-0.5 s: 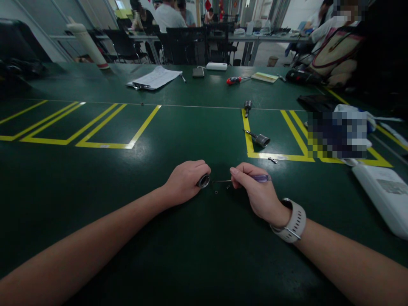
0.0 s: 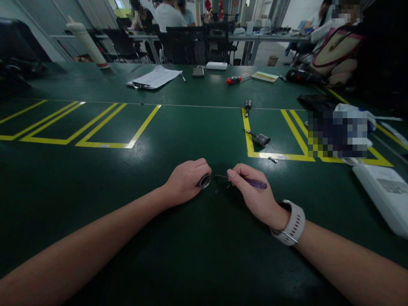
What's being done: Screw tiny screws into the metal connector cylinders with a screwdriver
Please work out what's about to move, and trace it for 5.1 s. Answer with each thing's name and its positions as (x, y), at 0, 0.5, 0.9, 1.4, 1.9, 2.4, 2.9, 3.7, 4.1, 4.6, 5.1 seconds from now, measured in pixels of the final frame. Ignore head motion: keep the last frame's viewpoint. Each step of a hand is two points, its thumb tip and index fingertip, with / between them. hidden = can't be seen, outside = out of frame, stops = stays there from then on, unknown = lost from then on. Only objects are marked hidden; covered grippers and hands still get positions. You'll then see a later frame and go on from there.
metal connector cylinder: (204, 181) (203, 188) (190, 163) (184, 172) (218, 186) (230, 202) (234, 209) (242, 223) (238, 215) (234, 193) (240, 202)
purple-handled screwdriver: (245, 180) (249, 174) (236, 175) (242, 295) (293, 233) (300, 243) (326, 298) (302, 296) (324, 262) (300, 250) (302, 281)
tiny metal ring: (229, 184) (229, 184) (229, 184) (229, 184) (229, 184) (257, 258) (254, 233) hidden hidden hidden hidden
tiny metal ring: (227, 187) (227, 187) (227, 187) (227, 187) (227, 187) (227, 187) (227, 187) (227, 187) (227, 187) (249, 253) (254, 228)
left hand: (204, 177)/(207, 179) (208, 184)/(211, 186) (206, 163)/(197, 162) (203, 171)/(191, 168) (232, 198)/(228, 179) (232, 211)/(239, 192) (237, 222)/(243, 199) (245, 224)/(254, 217) (244, 221)/(244, 202) (238, 198)/(236, 184) (244, 212)/(240, 190)
right hand: (228, 172)/(232, 185) (234, 165)/(232, 174) (223, 173)/(217, 167) (234, 294)/(210, 278) (275, 229)/(265, 245) (276, 232)/(279, 261) (287, 271)/(274, 276) (275, 272)/(261, 267) (288, 246)/(278, 253) (277, 242)/(279, 270) (282, 264)/(275, 273)

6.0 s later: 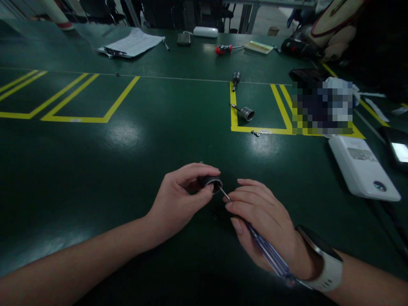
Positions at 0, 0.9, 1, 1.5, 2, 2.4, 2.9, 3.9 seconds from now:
metal connector cylinder: (212, 184) (209, 184) (207, 180) (205, 159) (212, 177) (216, 185) (215, 192) (181, 129)
purple-handled screwdriver: (255, 235) (256, 231) (273, 208) (254, 209) (258, 233) (264, 243) (256, 249) (223, 136)
tiny metal ring: (215, 216) (215, 216) (215, 216) (215, 218) (226, 192) hidden hidden hidden
left hand: (216, 187)/(222, 175) (214, 184)/(219, 174) (212, 181)/(216, 168) (208, 167)/(205, 152) (215, 178)/(218, 163) (218, 190)/(224, 172) (215, 189)/(229, 183) (197, 133)/(189, 129)
right hand: (235, 220)/(225, 216) (236, 218)/(226, 215) (247, 203)/(237, 207) (236, 206)/(234, 228) (241, 221)/(235, 228) (243, 226)/(231, 224) (235, 228)/(225, 227) (215, 138)/(203, 135)

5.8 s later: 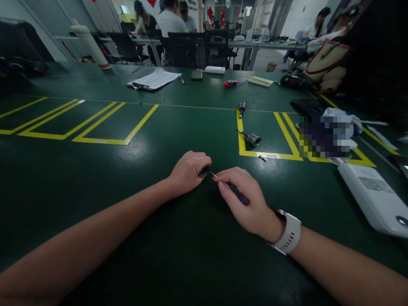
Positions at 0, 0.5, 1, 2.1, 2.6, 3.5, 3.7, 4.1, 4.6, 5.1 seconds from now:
purple-handled screwdriver: (231, 186) (226, 171) (236, 176) (228, 173) (227, 173) (226, 173) (229, 173) (227, 173) (231, 176) (233, 177)
right hand: (223, 184)/(214, 184) (231, 168)/(224, 172) (227, 174)/(218, 176) (229, 171)/(221, 174) (231, 167)/(224, 171) (231, 169)/(224, 173) (232, 167)/(226, 171) (231, 168)/(225, 171) (222, 174)/(213, 176) (223, 175)/(215, 179)

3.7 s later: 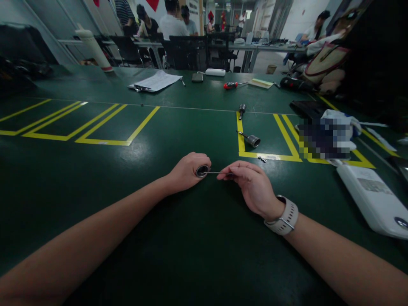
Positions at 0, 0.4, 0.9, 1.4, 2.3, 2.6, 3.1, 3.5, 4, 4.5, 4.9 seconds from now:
purple-handled screwdriver: (228, 173) (226, 173) (230, 176) (232, 178) (227, 174) (231, 178) (228, 172) (229, 173) (235, 173) (230, 179) (229, 183)
right hand: (231, 168)/(226, 172) (230, 168)/(224, 172) (221, 175)/(213, 176) (223, 176)/(214, 179) (228, 168)/(221, 171) (223, 176)/(213, 178) (229, 166)/(223, 169) (231, 167)/(226, 171) (233, 168)/(228, 175) (219, 177)/(211, 180) (220, 181)/(211, 181)

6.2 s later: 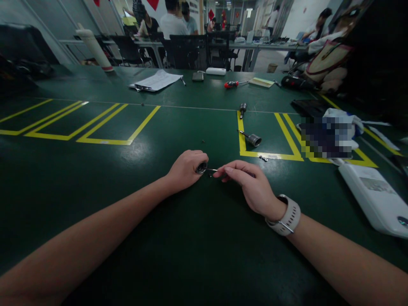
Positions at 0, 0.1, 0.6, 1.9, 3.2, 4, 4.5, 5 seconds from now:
metal connector cylinder: (201, 167) (202, 168) (202, 168) (173, 140) (207, 196) (216, 204) (221, 209) (221, 210)
purple-handled screwdriver: (226, 172) (227, 172) (228, 172) (195, 146) (287, 235) (292, 277) (298, 274) (289, 247)
tiny metal ring: hidden hidden hidden hidden (242, 239) (242, 232) (239, 228) (239, 227)
left hand: (203, 167)/(204, 169) (204, 167)/(204, 170) (203, 166)/(203, 171) (187, 136)/(176, 138) (218, 206)/(218, 186) (218, 214)/(224, 192) (222, 218)/(230, 197) (222, 219)/(230, 198)
right hand: (227, 168)/(218, 171) (228, 166)/(221, 169) (230, 165)/(225, 169) (187, 152)/(184, 153) (275, 232)/(268, 244) (267, 266)/(263, 277) (273, 263)/(260, 256) (268, 237)/(263, 248)

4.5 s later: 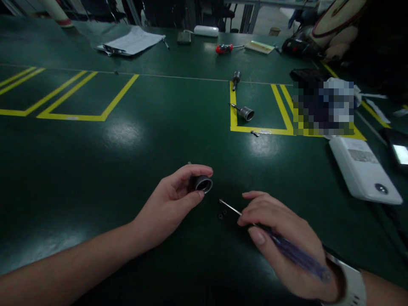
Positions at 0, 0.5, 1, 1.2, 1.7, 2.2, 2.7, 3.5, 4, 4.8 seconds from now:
metal connector cylinder: (203, 184) (204, 185) (203, 184) (203, 185) (209, 192) (209, 195) (210, 195) (196, 171) (198, 175) (215, 193)
purple-handled screwdriver: (275, 240) (270, 216) (251, 232) (262, 253) (246, 254) (248, 263) (250, 268) (274, 210) (275, 245) (264, 256)
tiny metal ring: (221, 201) (221, 201) (221, 189) (218, 192) hidden hidden hidden hidden hidden hidden
left hand: (205, 193)/(213, 172) (205, 194)/(213, 173) (207, 192)/(213, 174) (207, 193)/(213, 174) (214, 197)/(221, 183) (214, 197)/(223, 184) (216, 196)/(225, 184) (211, 186)/(206, 159) (209, 182)/(208, 159) (220, 201)/(219, 182)
right hand: (252, 231)/(239, 226) (250, 209)/(245, 218) (243, 226)/(230, 224) (245, 237)/(230, 232) (233, 236)/(220, 230) (232, 242)/(220, 237) (233, 242)/(219, 237) (253, 199)/(252, 217) (250, 224)/(248, 239) (241, 238)/(232, 235)

